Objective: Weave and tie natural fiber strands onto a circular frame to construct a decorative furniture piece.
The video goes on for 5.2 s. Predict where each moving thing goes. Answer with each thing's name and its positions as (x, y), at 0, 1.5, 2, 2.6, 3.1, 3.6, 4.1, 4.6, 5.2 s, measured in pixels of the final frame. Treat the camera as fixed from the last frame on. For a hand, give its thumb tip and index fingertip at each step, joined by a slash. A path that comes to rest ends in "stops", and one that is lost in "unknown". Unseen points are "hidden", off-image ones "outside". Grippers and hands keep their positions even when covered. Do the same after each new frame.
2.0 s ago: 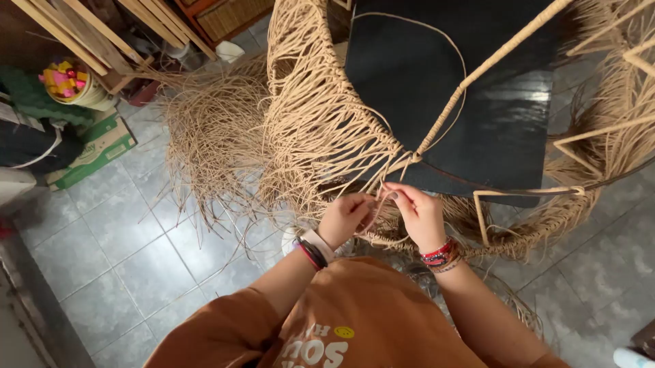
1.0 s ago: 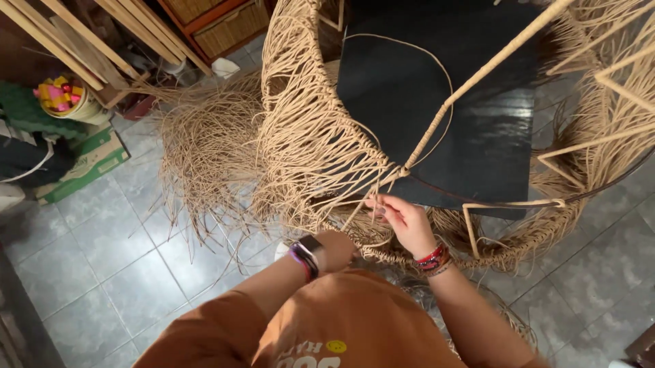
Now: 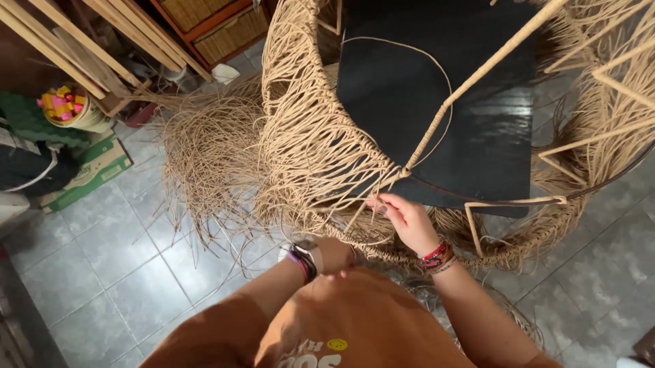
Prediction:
tan fiber strand: (370, 217) (373, 211) (365, 214) (361, 217) (368, 203) (392, 188) (390, 181) (369, 188) hidden
left hand: (343, 273)/(337, 278) (367, 200)/(368, 229) (365, 242)/(369, 237) (341, 254)/(331, 259) (360, 229)/(366, 216) (374, 110)/(375, 137) (361, 78)/(364, 103) (362, 195)/(358, 225) (288, 193)/(298, 195)
right hand: (382, 207)/(376, 196) (384, 205)/(375, 195) (372, 201)/(365, 195) (371, 203)/(364, 196) (383, 203)/(371, 198) (403, 200)/(391, 200) (392, 218)/(383, 219) (346, 237)/(343, 238) (268, 240)/(269, 215)

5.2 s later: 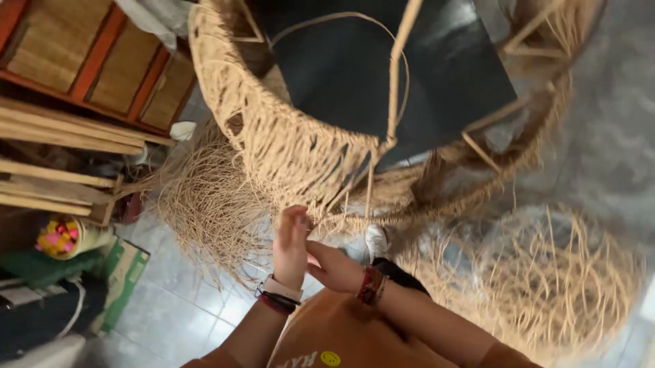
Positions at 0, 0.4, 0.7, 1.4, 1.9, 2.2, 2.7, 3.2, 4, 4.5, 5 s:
tan fiber strand: hidden hidden hidden (549, 339) outside outside outside outside outside outside outside
tangled bundle of fiber strands: (558, 281) (558, 281) (558, 281) (558, 281) (558, 281) (558, 281) (558, 281) (558, 281) (558, 281) (558, 281) (562, 314)
left hand: (298, 216)/(307, 213) (447, 283)/(446, 288) (549, 355)/(557, 357) (539, 348)/(540, 357) outside outside outside outside outside outside outside
right hand: (303, 266)/(292, 243) (441, 286)/(445, 258) (535, 364)/(546, 348) (553, 343)/(539, 334) outside outside outside outside outside outside outside

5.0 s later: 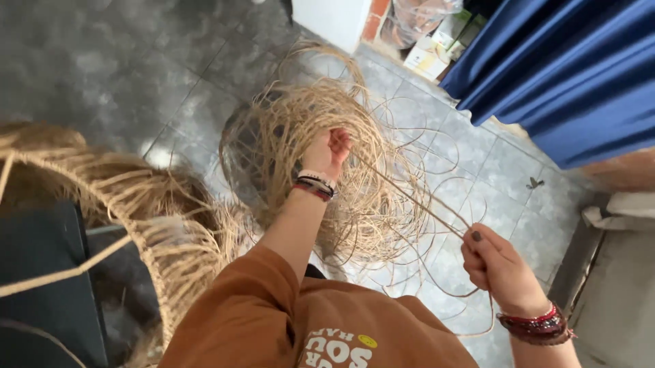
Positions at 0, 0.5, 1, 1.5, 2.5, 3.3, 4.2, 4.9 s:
tan fiber strand: (414, 199) (365, 150) (400, 161) (351, 139) (360, 145) (376, 140) (366, 143) (378, 159)
tangled bundle of fiber strands: (322, 143) (318, 150) (330, 146) (335, 136) (339, 154) (328, 146) (324, 148) (319, 151)
left hand: (330, 131)/(339, 130) (343, 145)/(352, 149) (325, 114)/(330, 114) (339, 138)/(345, 141) (323, 137)/(326, 120) (334, 136)/(344, 131) (333, 148)/(333, 151) (340, 93)/(342, 97)
right hand: (473, 238)/(479, 255) (371, 169)/(364, 171) (397, 187)/(390, 192) (348, 147)/(345, 150) (373, 160)/(373, 165) (403, 150)/(395, 151) (399, 148)/(389, 149) (405, 202)/(399, 217)

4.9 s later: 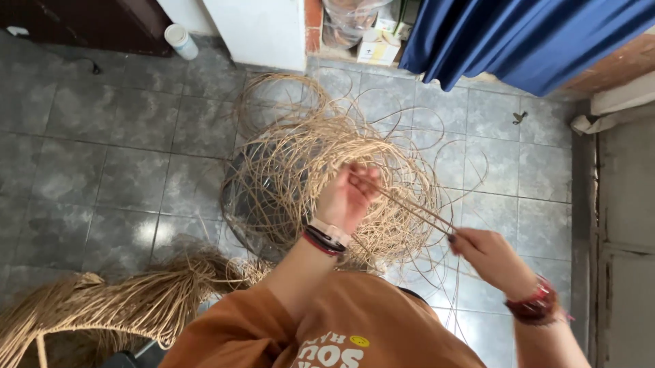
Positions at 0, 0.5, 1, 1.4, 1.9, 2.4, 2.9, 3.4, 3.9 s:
tan fiber strand: (414, 209) (460, 252) (522, 237) (476, 242) (457, 267) (458, 294) outside outside outside
left hand: (351, 161)/(357, 166) (462, 275)/(459, 291) (428, 193)/(438, 204) (464, 277)/(479, 257) (430, 233)/(453, 216) (382, 345)/(404, 339) outside outside outside
right hand: (456, 237)/(454, 251) (456, 220)/(431, 226) (520, 272)/(497, 272) (483, 249)/(465, 257) (479, 290)/(454, 298) (512, 271)/(503, 276) outside/(431, 362) outside outside

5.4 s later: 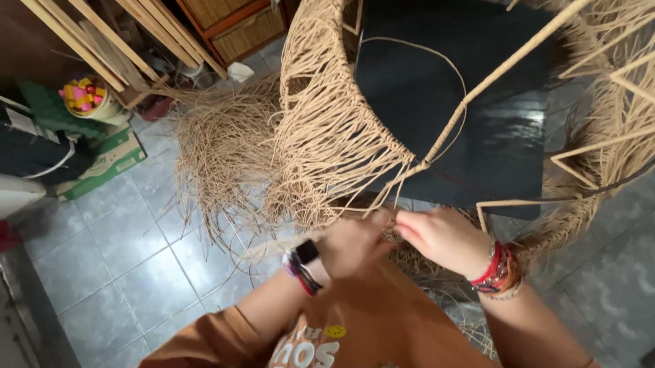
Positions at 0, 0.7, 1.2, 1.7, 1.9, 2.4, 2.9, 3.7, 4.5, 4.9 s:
tan fiber strand: (392, 213) (383, 217) (425, 125) (432, 215) (430, 220) (410, 184) (417, 184) (400, 207) (396, 198) (394, 212)
left hand: (371, 232)/(372, 220) (344, 219)/(348, 219) (430, 253)/(446, 239) (407, 192)/(415, 165) (403, 183)/(407, 162) (406, 236)/(404, 234) (414, 176)/(410, 168) (383, 221)/(390, 235) (389, 253)/(395, 258) (397, 231)/(395, 243)
right hand: (406, 226)/(393, 217) (433, 231)/(422, 229) (479, 142)/(460, 136) (426, 146)/(425, 152) (421, 152)/(418, 155) (410, 212)/(398, 202) (418, 199)/(415, 193) (409, 204)/(405, 199) (405, 198)/(396, 189) (399, 197)/(390, 186)

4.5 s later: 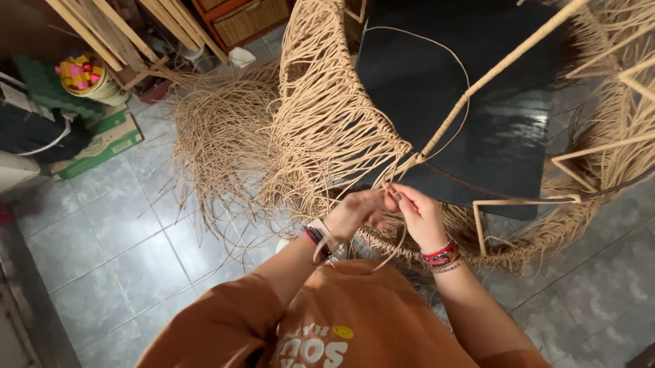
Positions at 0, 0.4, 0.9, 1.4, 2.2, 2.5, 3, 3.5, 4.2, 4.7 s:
tan fiber strand: (390, 194) (387, 207) (385, 196) (381, 202) (387, 187) (386, 187) (377, 189) (406, 175) (411, 152) (383, 180)
left hand: (380, 249)/(386, 255) (389, 227)/(387, 239) (378, 222)/(384, 230) (356, 250)/(357, 256) (360, 242)/(356, 246) (376, 216)/(378, 219) (333, 239)/(324, 239) (406, 159)/(405, 157) (419, 84)/(418, 90) (375, 206)/(379, 217)
right hand: (399, 194)/(391, 184) (393, 193)/(384, 181) (389, 190)/(381, 180) (386, 191)/(379, 179) (390, 190)/(383, 180) (388, 190)/(382, 180) (381, 191)/(372, 186) (412, 191)/(402, 182) (404, 212)/(390, 215) (355, 230)/(353, 226)

